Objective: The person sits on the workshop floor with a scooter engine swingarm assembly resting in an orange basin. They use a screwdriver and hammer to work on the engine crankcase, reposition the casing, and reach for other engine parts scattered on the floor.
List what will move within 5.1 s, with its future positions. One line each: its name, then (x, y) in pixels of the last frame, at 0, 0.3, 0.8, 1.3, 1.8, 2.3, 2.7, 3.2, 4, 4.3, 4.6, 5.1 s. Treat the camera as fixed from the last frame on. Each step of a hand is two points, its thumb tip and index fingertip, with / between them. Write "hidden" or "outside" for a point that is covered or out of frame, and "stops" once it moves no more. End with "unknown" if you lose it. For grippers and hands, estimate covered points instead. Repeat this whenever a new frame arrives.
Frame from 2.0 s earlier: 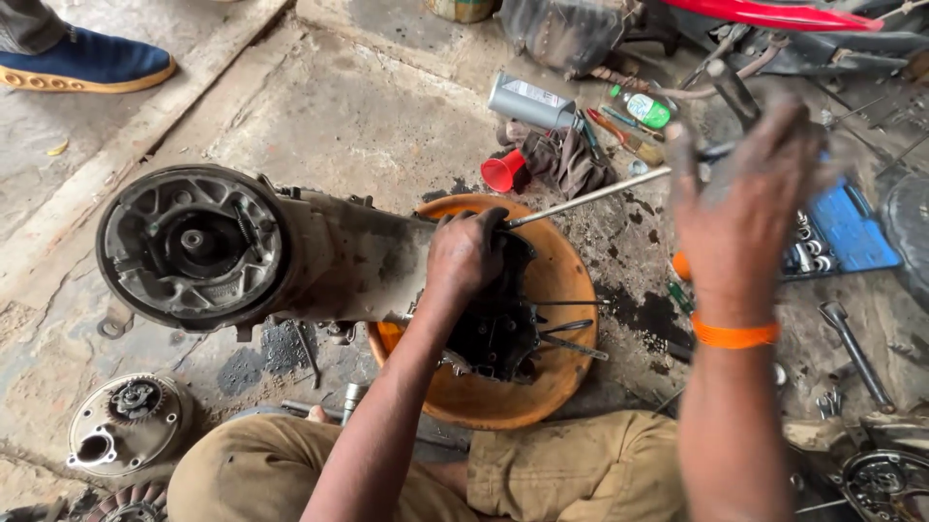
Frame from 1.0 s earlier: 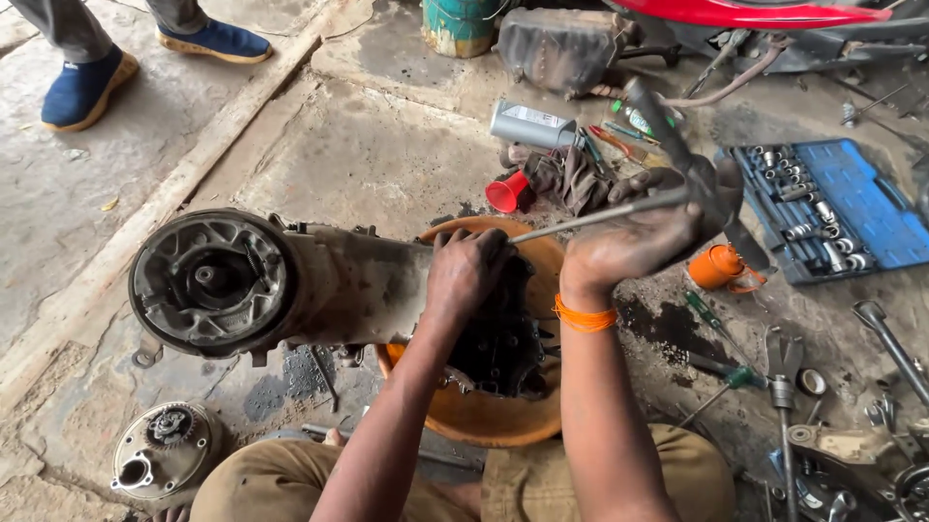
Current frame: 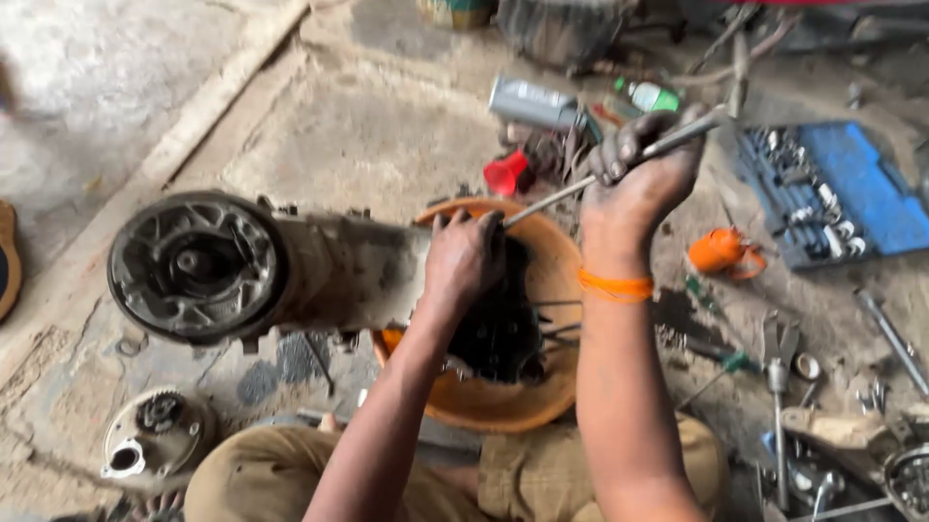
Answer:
T-handle socket wrench: (631, 160) (635, 182) (655, 240) (663, 287) (591, 303) (597, 319) (599, 320) (598, 324) stops
left hand: (498, 239)/(496, 213) (497, 231)/(494, 225) (494, 227)/(493, 212) (495, 234)/(475, 209) (495, 229)/(485, 207) (477, 223)/(475, 221) (484, 222)/(483, 216) (469, 223)/(469, 216) (494, 235)/(492, 216) (493, 231)/(483, 220) (494, 227)/(486, 214) (498, 238)/(482, 226)
right hand: (697, 100)/(639, 139) (666, 179)/(629, 162) (645, 233)/(629, 216) (662, 273)/(664, 284) (598, 297)/(599, 298) (611, 278)/(608, 281) (615, 280)/(612, 285) (609, 284)/(610, 285) (608, 287)/(608, 287) (606, 289)/(606, 287) (607, 286)/(605, 284) (601, 292)/(601, 289)

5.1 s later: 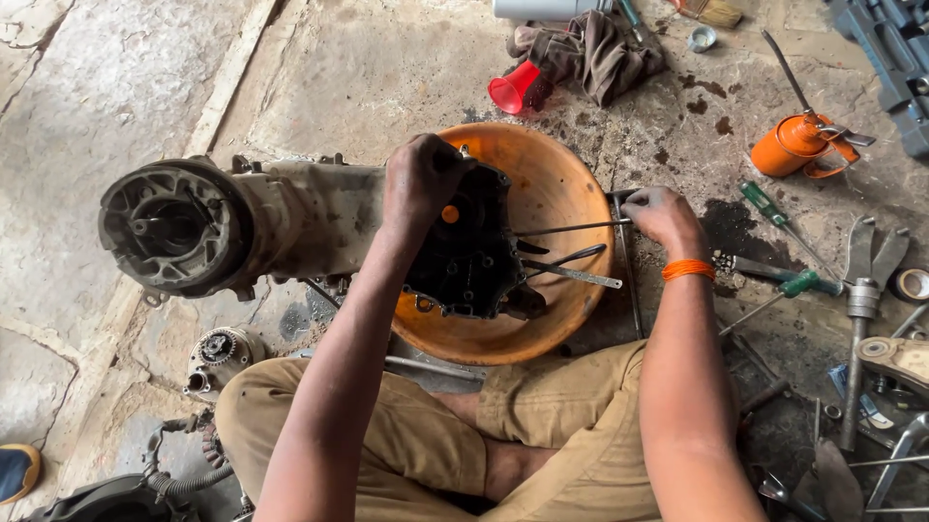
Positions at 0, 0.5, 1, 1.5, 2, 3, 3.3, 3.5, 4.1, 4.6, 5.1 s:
left hand: (469, 163)/(452, 153) (469, 160)/(451, 144) (462, 160)/(458, 149) (464, 162)/(447, 154) (461, 163)/(451, 150) (462, 164)/(453, 142) (486, 165)/(485, 147) (496, 170)/(502, 143) (503, 185)/(516, 159) (498, 178)/(505, 155) (494, 183)/(505, 158)

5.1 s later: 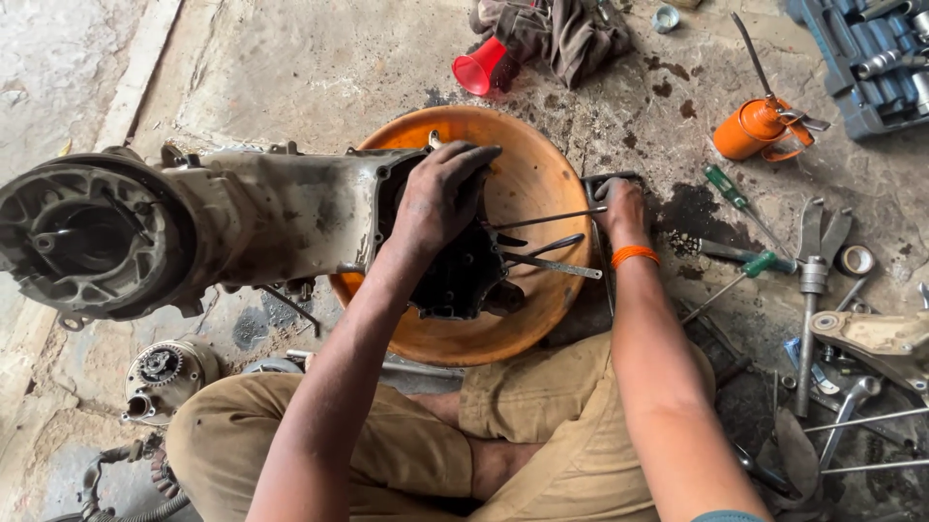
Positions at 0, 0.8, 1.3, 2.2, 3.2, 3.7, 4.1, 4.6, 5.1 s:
T-handle socket wrench: (598, 236) (681, 176) (690, 170) (692, 172) (682, 171) (682, 171) (687, 166) (713, 136) (737, 143)
left hand: (483, 176)/(496, 149) (496, 174)/(499, 154) (487, 194)/(505, 159) (495, 195)/(512, 167) (492, 200)/(510, 164) (496, 191)/(510, 160) (496, 198)/(509, 158) (480, 189)/(498, 157) (483, 177)/(493, 153)
right hand: (607, 190)/(596, 193) (706, 115)/(695, 121) (720, 118)/(710, 128) (718, 118)/(708, 129) (705, 118)/(694, 125) (707, 120)/(699, 126) (710, 115)/(697, 127) (746, 96)/(737, 104) (809, 117)/(789, 132)

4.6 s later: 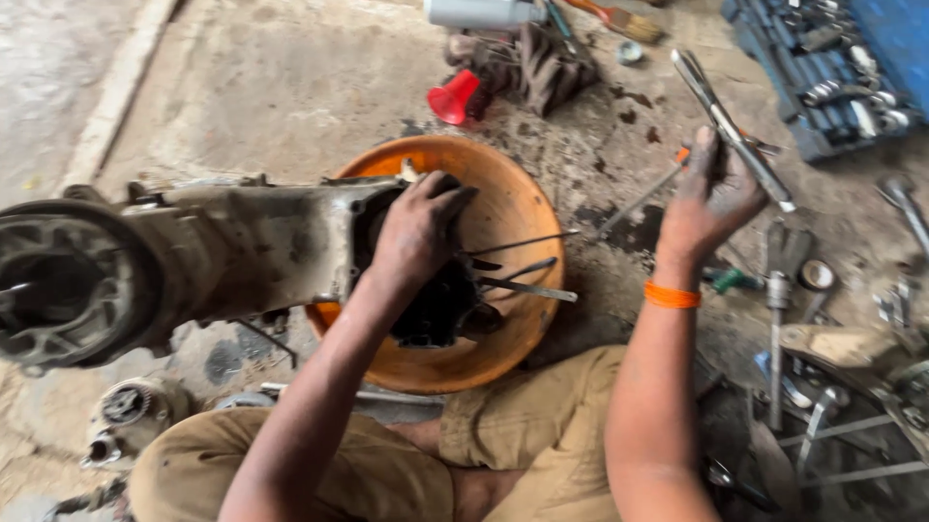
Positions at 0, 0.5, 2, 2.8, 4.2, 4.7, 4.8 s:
T-handle socket wrench: (679, 168) (703, 175) (611, 182) (652, 192) (608, 154) (612, 152) (622, 149)
left hand: (457, 221)/(474, 191) (459, 211)/(468, 187) (465, 204)/(463, 182) (464, 203)/(467, 179) (482, 212)/(475, 175) (420, 242)/(399, 190) (404, 253)/(374, 193)
right hand: (708, 132)/(700, 138) (768, 150)/(750, 165) (638, 155)/(631, 186) (661, 174)/(664, 168) (683, 135)/(682, 109) (682, 133)/(704, 86) (688, 125)/(712, 119)

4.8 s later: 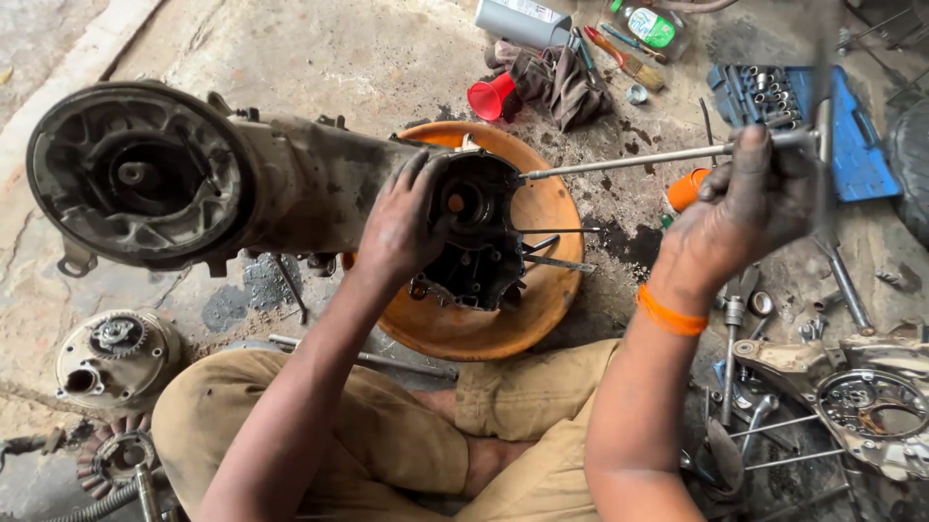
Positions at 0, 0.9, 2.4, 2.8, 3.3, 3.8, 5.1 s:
T-handle socket wrench: (697, 152) (688, 163) (693, 176) (685, 184) (692, 176) (680, 176) (688, 172)
left hand: (450, 215)/(440, 152) (442, 218)/(436, 153) (440, 216)/(437, 150) (441, 214)/(436, 151) (456, 212)/(449, 159) (506, 191)/(516, 162) (498, 179)/(503, 166)
right hand: (758, 141)/(769, 142) (742, 161)/(745, 139) (787, 206)/(762, 162) (775, 187)/(765, 155) (751, 185)/(764, 164) (719, 179)/(744, 160) (719, 181)/(748, 155)

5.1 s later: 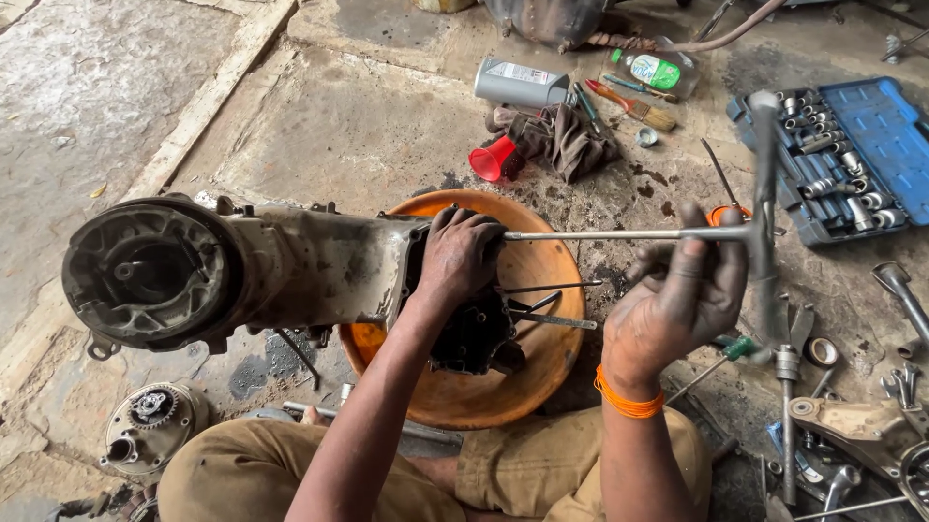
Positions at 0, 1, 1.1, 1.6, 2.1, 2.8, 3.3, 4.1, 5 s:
T-handle socket wrench: (660, 235) (659, 236) (659, 244) (709, 289) (645, 251) (594, 323) (584, 334) (603, 369) (603, 369)
left hand: (498, 247)/(503, 233) (498, 250)/(504, 232) (500, 250)/(505, 232) (503, 247)/(495, 232) (507, 250)/(499, 237) (506, 244)/(500, 235) (511, 250)/(498, 239) (502, 247)/(503, 239) (479, 328)/(469, 304)
right hand: (695, 243)/(725, 211) (701, 244)/(734, 217) (712, 248)/(767, 220) (709, 240)/(703, 243) (642, 235)/(648, 231) (595, 288)/(599, 287) (591, 296)/(588, 299) (512, 240)/(519, 238) (524, 315)/(520, 302)

